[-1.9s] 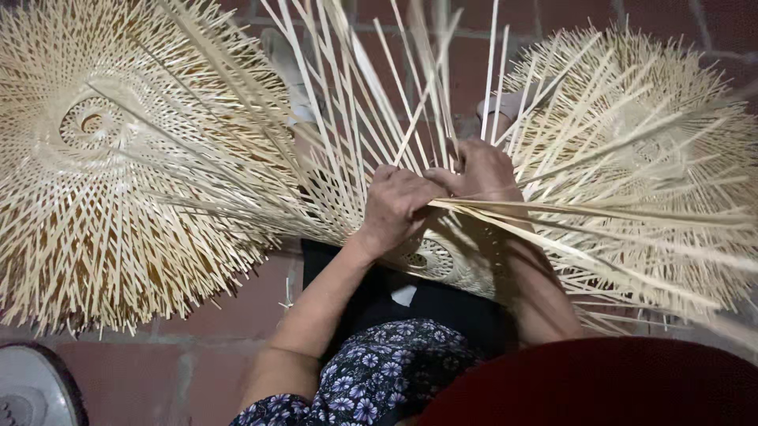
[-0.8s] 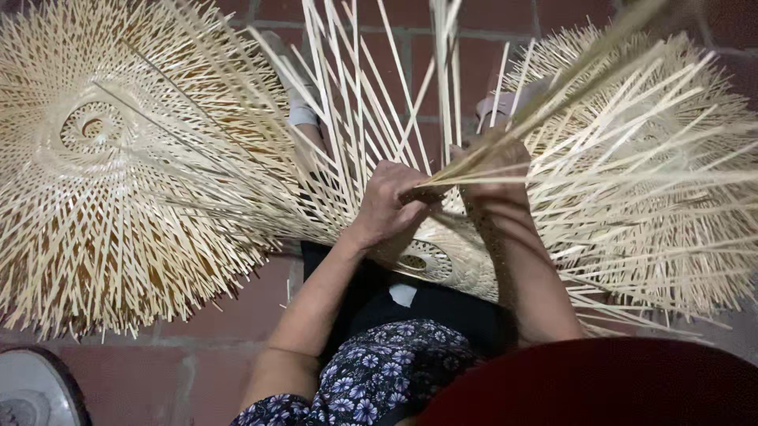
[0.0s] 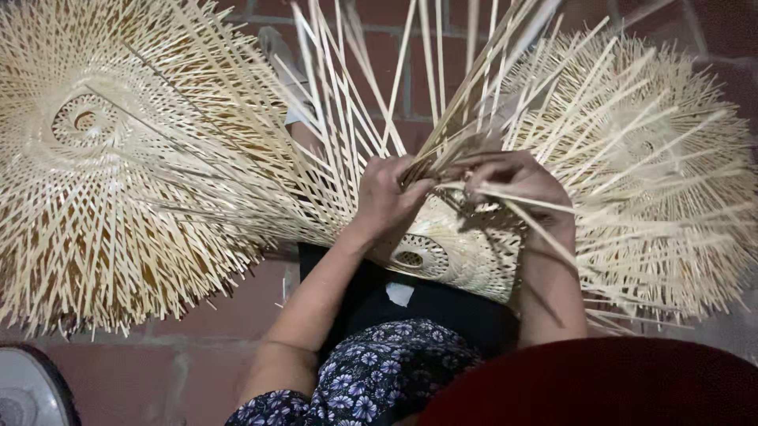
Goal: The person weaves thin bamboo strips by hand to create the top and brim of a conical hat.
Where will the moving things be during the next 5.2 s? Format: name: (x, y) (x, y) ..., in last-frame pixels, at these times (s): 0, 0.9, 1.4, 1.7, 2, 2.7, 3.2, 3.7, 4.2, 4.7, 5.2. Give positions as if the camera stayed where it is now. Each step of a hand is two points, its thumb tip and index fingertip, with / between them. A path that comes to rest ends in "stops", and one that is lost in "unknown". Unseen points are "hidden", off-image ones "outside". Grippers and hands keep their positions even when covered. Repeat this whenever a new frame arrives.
left hand: (428, 186)/(420, 170) (407, 178)/(380, 153) (438, 183)/(421, 159) (444, 204)/(426, 169) (444, 207)/(433, 175) (446, 203)/(443, 188) (443, 198)/(442, 181) (444, 200)/(440, 188) (444, 193)/(440, 181) (438, 191)/(430, 180) (443, 194)/(439, 185)
right hand: (490, 198)/(478, 196) (468, 148)/(463, 146) (471, 148)/(468, 160) (470, 145)/(472, 150) (479, 138)/(481, 145) (445, 186)/(448, 176) (496, 127)/(488, 112) (454, 145)/(476, 96) (462, 155)/(467, 149) (516, 192)/(477, 185) (452, 151)/(461, 144)

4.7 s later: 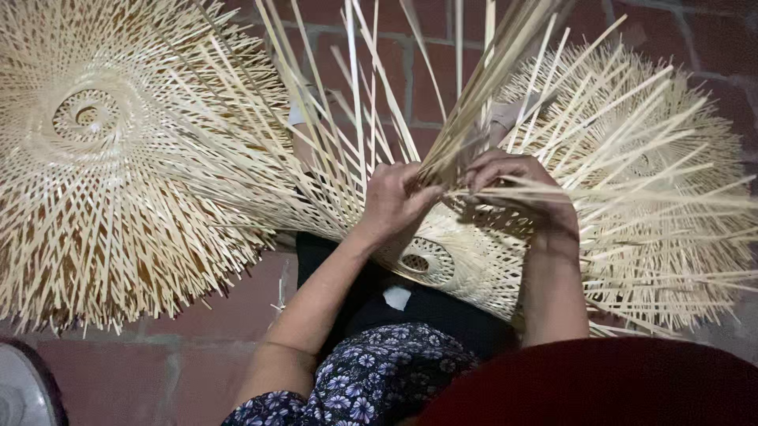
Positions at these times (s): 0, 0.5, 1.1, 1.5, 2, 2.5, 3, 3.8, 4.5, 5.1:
partly woven bamboo hat with long loose strips: (444, 233) (444, 232) (443, 233) (444, 230) (444, 229) (442, 231) (444, 229) (439, 224) (436, 220) outside
left hand: (439, 193)/(432, 182) (445, 196)/(441, 187) (442, 194)/(439, 191) (431, 191)/(429, 178) (440, 189)/(435, 186) (428, 180)/(427, 162) (434, 190)/(430, 182) (423, 176)/(414, 169) (407, 168)/(399, 159) outside
right hand: (519, 195)/(480, 188) (454, 154)/(463, 147) (438, 175)/(439, 168) (458, 162)/(452, 147) (442, 162)/(436, 156) (477, 196)/(466, 184) (439, 151)/(441, 144) (444, 164)/(438, 161) (464, 145)/(455, 137) outside

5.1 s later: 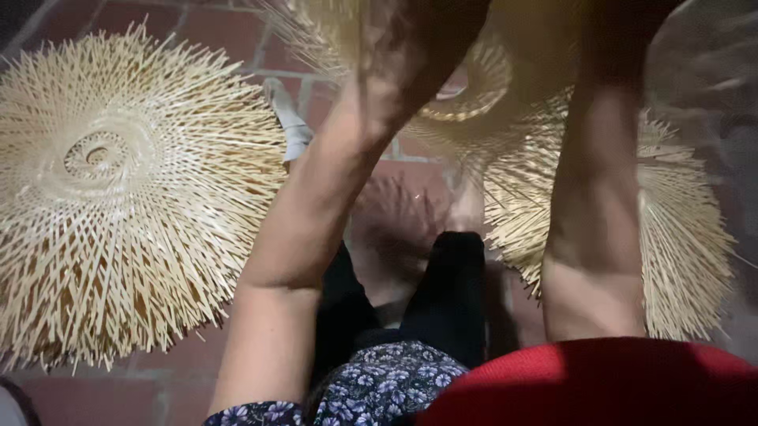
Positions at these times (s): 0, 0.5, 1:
partly woven bamboo hat with long loose strips: (486, 59) (426, 247) (425, 249)
left hand: (465, 24)/(466, 19) (434, 209)/(429, 188) (431, 212)/(430, 196)
right hand: (549, 32)/(542, 21) (472, 187)/(470, 179) (474, 189)/(475, 174)

